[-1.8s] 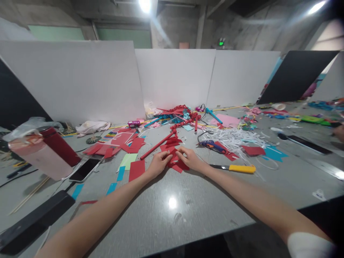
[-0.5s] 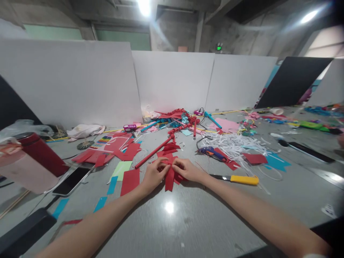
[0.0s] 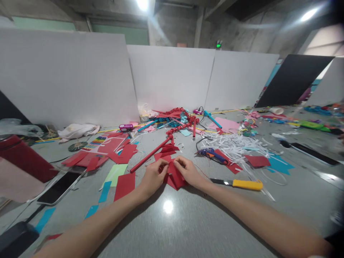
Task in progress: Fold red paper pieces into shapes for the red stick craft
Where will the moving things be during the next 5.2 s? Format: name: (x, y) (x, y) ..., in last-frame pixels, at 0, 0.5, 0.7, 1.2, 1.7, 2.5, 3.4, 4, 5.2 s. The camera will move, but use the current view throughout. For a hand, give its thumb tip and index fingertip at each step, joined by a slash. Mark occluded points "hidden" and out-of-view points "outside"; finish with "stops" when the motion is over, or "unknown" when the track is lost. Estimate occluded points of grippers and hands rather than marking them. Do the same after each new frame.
left hand: (168, 167)/(170, 167) (171, 156)/(172, 162) (172, 157)/(173, 160) (173, 159)/(175, 161) (173, 160)/(173, 160) (173, 160)/(172, 162) (174, 160)/(173, 160) (173, 159)/(171, 159) (173, 161)/(172, 159)

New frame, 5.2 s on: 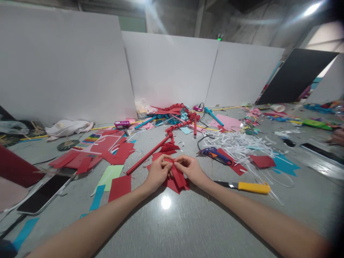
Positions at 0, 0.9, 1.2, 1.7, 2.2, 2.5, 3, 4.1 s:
folded red paper piece: (178, 176) (179, 174) (178, 174) (180, 175) (179, 176) (176, 176) (175, 177) (175, 167)

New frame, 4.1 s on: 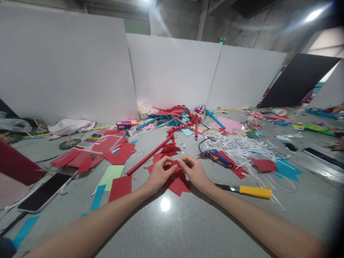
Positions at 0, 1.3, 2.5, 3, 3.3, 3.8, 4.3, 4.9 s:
left hand: (178, 166)/(175, 164) (181, 168)/(176, 172) (178, 164)/(177, 171) (176, 162)/(174, 169) (177, 162)/(174, 170) (178, 164)/(176, 172) (180, 170)/(179, 174) (179, 167)/(173, 174)
right hand: (179, 160)/(179, 165) (181, 161)/(181, 164) (178, 163)/(180, 165) (182, 155)/(181, 159) (160, 119)/(159, 126) (146, 112)/(148, 111) (150, 116)/(151, 113) (154, 114)/(154, 109)

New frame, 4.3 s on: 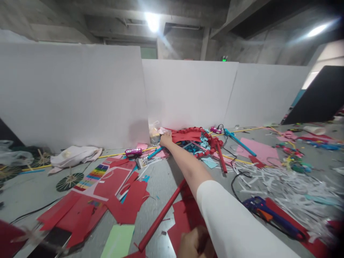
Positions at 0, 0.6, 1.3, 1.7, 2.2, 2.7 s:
folded red paper piece: (207, 240) (208, 235) (205, 236) (206, 234) (205, 237) outside
white tissue: hidden (160, 136) (162, 103) (161, 117) (162, 123) hidden
white and pink tissue pack: (163, 131) hidden hidden (172, 128) (176, 134) (192, 156)
left hand: (219, 244)/(216, 247) (216, 235)/(207, 248) (217, 238)/(215, 246) (215, 238)/(215, 247) (216, 241)/(218, 231) unknown
right hand: (162, 139)/(162, 136) (167, 138)/(166, 131) (163, 110)/(164, 109) (164, 104)/(164, 107) (170, 123)/(170, 129) outside

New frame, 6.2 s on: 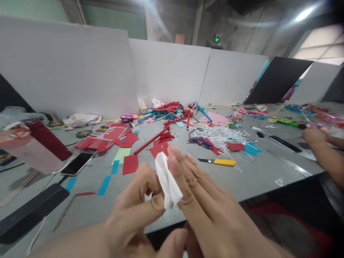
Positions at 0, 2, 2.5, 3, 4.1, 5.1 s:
folded red paper piece: (164, 147) (164, 147) (169, 152) (171, 145) stops
left hand: (169, 255)/(169, 233) (160, 145)/(165, 146) (172, 160)/(167, 156) (176, 148)/(172, 150) (174, 147)/(170, 151) (174, 146)/(171, 150)

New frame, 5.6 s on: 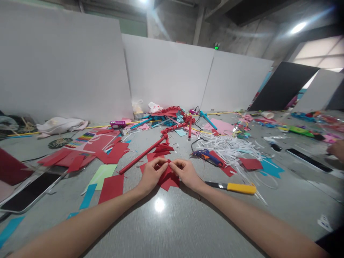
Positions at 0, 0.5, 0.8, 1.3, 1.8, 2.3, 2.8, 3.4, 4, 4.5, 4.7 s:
folded red paper piece: (166, 173) (166, 176) (166, 176) (167, 177) (167, 177) (168, 177) (168, 178) (169, 178) (167, 175) (170, 166) (170, 167)
right hand: (170, 163)/(171, 171) (171, 163)/(171, 169) (171, 164)/(171, 170) (171, 164)/(172, 170) (171, 164)/(172, 169) (171, 163)/(171, 169) (171, 163)/(170, 168) (172, 163)/(171, 167) (171, 164)/(173, 169) (175, 159)/(177, 163) (175, 160)/(178, 161)

